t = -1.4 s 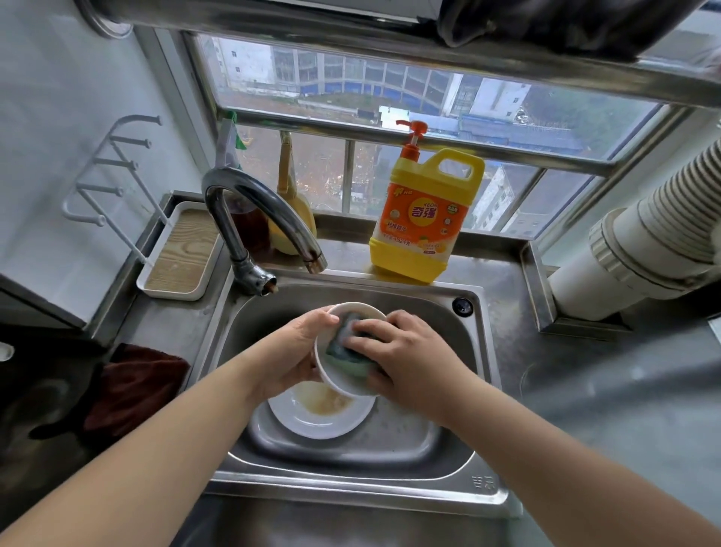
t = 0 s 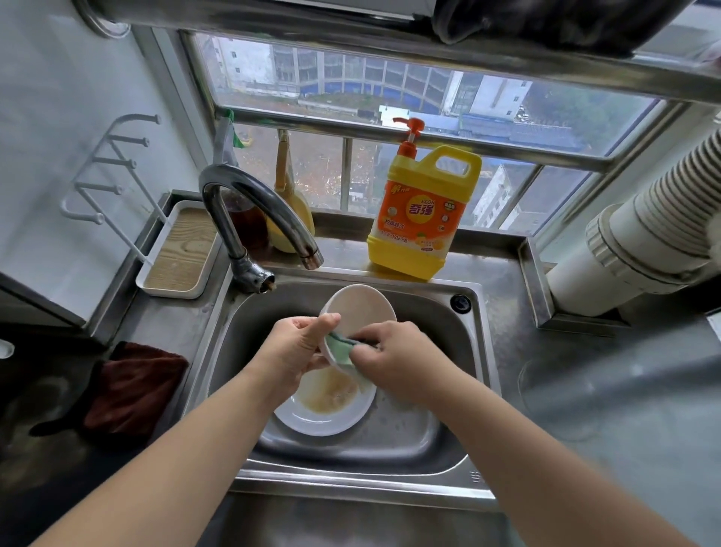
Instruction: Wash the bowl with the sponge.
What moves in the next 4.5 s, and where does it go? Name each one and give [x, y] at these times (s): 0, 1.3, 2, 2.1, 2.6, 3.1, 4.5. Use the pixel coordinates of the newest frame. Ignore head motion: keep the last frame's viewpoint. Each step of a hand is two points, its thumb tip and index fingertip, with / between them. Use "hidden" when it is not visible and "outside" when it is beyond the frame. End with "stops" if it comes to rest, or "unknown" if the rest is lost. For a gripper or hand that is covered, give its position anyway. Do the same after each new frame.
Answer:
small white bowl: [357, 324] [349, 318] [360, 324] [365, 322] [366, 317] [333, 315] [363, 336]
green scouring sponge: [345, 350] [358, 354] [363, 353] [362, 365] [359, 351] [406, 326] [373, 309]
left hand: [339, 316]/[345, 330] [330, 300]/[338, 318] [344, 309]/[351, 326] [347, 310]/[353, 328] [341, 296]/[351, 321] [305, 290]/[315, 307] [359, 324]/[369, 329]
right hand: [351, 345]/[341, 351] [365, 364]/[344, 343] [366, 351]/[357, 332] [359, 346]/[349, 353] [361, 347]/[339, 345] [411, 327]/[396, 282] [369, 324]/[369, 281]

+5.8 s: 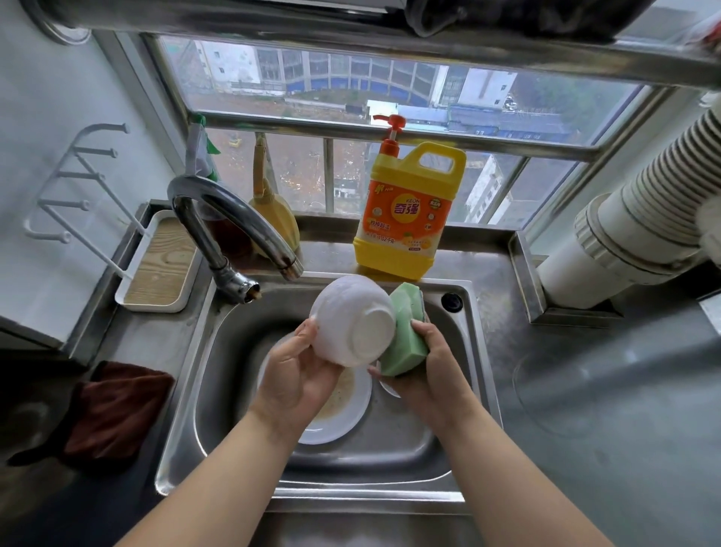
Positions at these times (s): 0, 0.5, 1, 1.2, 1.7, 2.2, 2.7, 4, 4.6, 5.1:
small white bowl: [353, 321] [362, 341] [355, 329] [350, 336] [352, 325] [372, 319] [358, 340] [342, 334] [325, 344] [339, 348]
green scouring sponge: [404, 329] [405, 309] [395, 299] [362, 298] [378, 288] [424, 303] [371, 297] [376, 317] [378, 344] [379, 318]
left hand: [328, 319]/[346, 305] [341, 303]/[360, 316] [347, 312]/[353, 318] [358, 315]/[365, 315] [353, 312]/[351, 316] [348, 333]/[360, 300] [356, 314]/[368, 315] [317, 311]/[341, 312] [304, 322]/[318, 318] [315, 324]/[336, 322]
right hand: [402, 322]/[390, 301] [405, 319]/[391, 272] [393, 295]/[400, 268] [351, 313]/[352, 268] [368, 294]/[376, 258] [420, 301]/[405, 282] [362, 313]/[365, 268] [364, 340]/[363, 291] [376, 366]/[370, 319] [373, 340]/[374, 293]

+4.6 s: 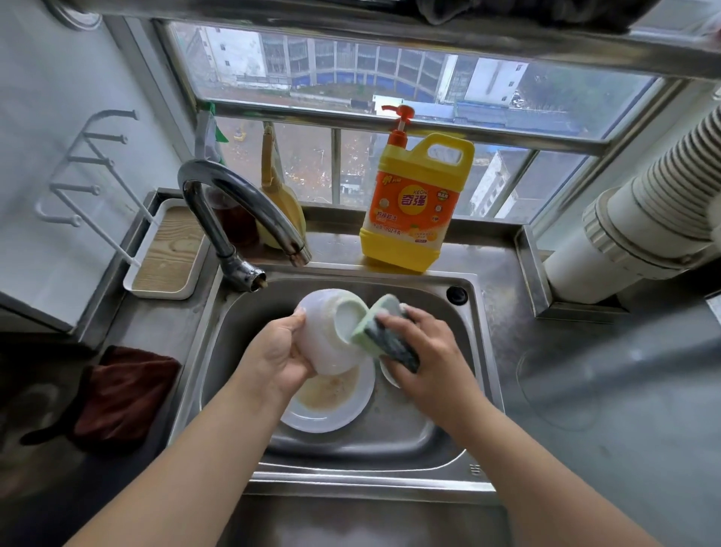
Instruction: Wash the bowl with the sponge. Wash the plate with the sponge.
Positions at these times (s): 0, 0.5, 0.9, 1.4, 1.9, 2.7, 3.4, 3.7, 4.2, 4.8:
small white bowl: [332, 330] [346, 336] [344, 334] [337, 343] [354, 334] [358, 333] [409, 352] [406, 357] stops
green scouring sponge: [384, 333] [386, 307] [382, 309] [354, 316] [390, 298] [441, 350] [475, 351] [455, 355] [384, 362] [374, 368]
left hand: [311, 310]/[325, 306] [322, 313]/[342, 311] [324, 313]/[341, 314] [333, 319]/[344, 322] [344, 321]/[352, 330] [349, 331]/[354, 333] [402, 376]/[403, 381] [410, 382]/[406, 375] [290, 369]/[273, 359] [273, 379]/[258, 372]
right hand: [381, 355]/[377, 308] [379, 329]/[380, 282] [376, 333]/[375, 285] [349, 335]/[352, 286] [383, 306]/[387, 276] [434, 345]/[437, 320] [470, 349]/[479, 323] [450, 351]/[454, 327] [378, 360]/[384, 338] [368, 368]/[373, 343]

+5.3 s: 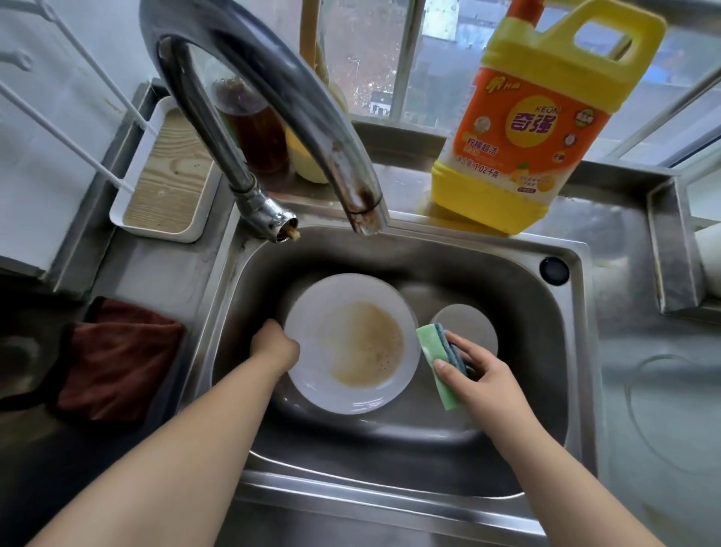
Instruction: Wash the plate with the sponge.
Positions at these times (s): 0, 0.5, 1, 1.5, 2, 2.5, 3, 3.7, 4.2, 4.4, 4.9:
green scouring sponge: [442, 363] [471, 376] [497, 382] [433, 360] [446, 320] [450, 300] [455, 286] [445, 258] [465, 367] [373, 394] [444, 352]
large white plate: [351, 343] [352, 339] [371, 369] [394, 346] [394, 331] [414, 338] [429, 345] [434, 348] [409, 332] [402, 310] [402, 309]
left hand: [287, 344]/[278, 335] [287, 348]/[285, 325] [287, 362]/[290, 362] [325, 380]/[333, 347] [333, 367]/[335, 330] [343, 369]/[352, 332] [349, 370]/[362, 333] [348, 371]/[365, 331] [334, 357]/[341, 318] [331, 346]/[340, 308] [330, 340]/[338, 303]
right hand: [433, 363]/[442, 330] [461, 375]/[474, 339] [485, 381]/[499, 339] [424, 371]/[436, 321] [452, 338]/[453, 281] [452, 319]/[460, 260] [454, 311]/[462, 252] [452, 285]/[449, 243] [461, 382]/[468, 340] [368, 419]/[372, 363] [438, 361]/[445, 316]

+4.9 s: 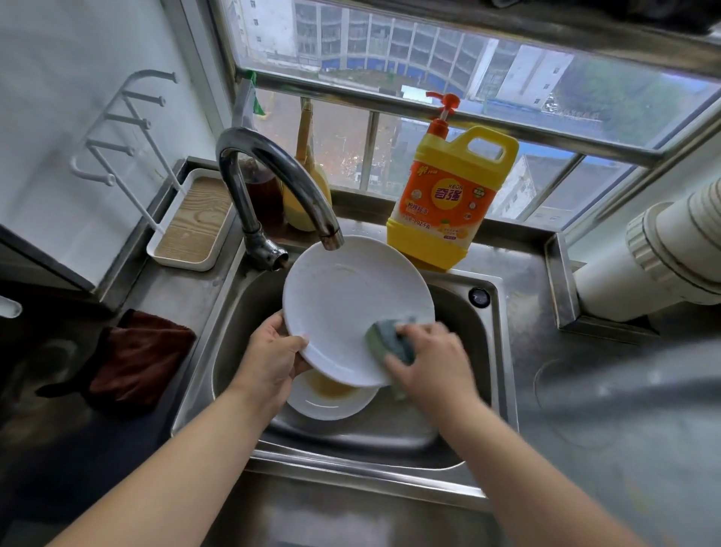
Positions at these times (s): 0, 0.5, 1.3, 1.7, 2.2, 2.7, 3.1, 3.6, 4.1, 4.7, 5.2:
green scouring sponge: [390, 346] [408, 307] [341, 288] [428, 316] [426, 333] [344, 329] [339, 369] [420, 290] [394, 357] [410, 291] [388, 256]
large white plate: [358, 311] [364, 317] [394, 345] [383, 342] [376, 323] [395, 336] [390, 323] [391, 336] [363, 316] [377, 326] [392, 338]
left hand: [308, 336]/[314, 308] [312, 339]/[318, 311] [330, 352]/[345, 318] [326, 346]/[336, 317] [317, 331]/[318, 305] [331, 343]/[350, 316] [321, 326]/[334, 316] [333, 338]/[339, 318] [316, 326]/[322, 308] [327, 330]/[332, 314] [338, 344]/[346, 322]
right hand: [384, 351]/[392, 321] [413, 317]/[413, 283] [342, 302]/[349, 270] [426, 330]/[434, 298] [427, 342]/[431, 313] [350, 348]/[339, 311] [358, 396]/[337, 369] [429, 306]/[417, 271] [389, 374]/[389, 338] [410, 305]/[419, 273] [388, 276]/[391, 244]

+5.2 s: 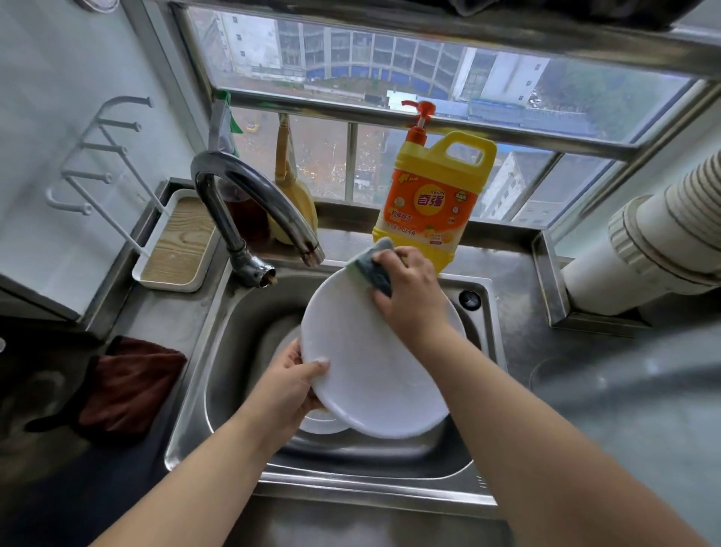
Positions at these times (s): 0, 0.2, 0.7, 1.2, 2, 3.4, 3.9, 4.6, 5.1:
green scouring sponge: [374, 266] [415, 296] [442, 408] [403, 407] [402, 389] [398, 288] [438, 320] [360, 291] [366, 282]
large white plate: [382, 348] [363, 341] [333, 332] [335, 339] [372, 340] [372, 353] [360, 333] [381, 351] [355, 353]
left hand: [329, 358]/[335, 335] [312, 352]/[316, 331] [277, 335]/[286, 326] [282, 336]/[298, 332] [345, 330]/[353, 338] [333, 318]/[345, 318] [300, 310]/[306, 311] [342, 303]/[359, 306] [323, 306]/[338, 317]
right hand: [374, 286]/[376, 254] [413, 313]/[419, 278] [440, 420]/[411, 335] [399, 413]/[380, 347] [404, 398]/[392, 312] [389, 288]/[411, 255] [425, 310]/[441, 287] [345, 303]/[360, 253] [356, 290]/[371, 250]

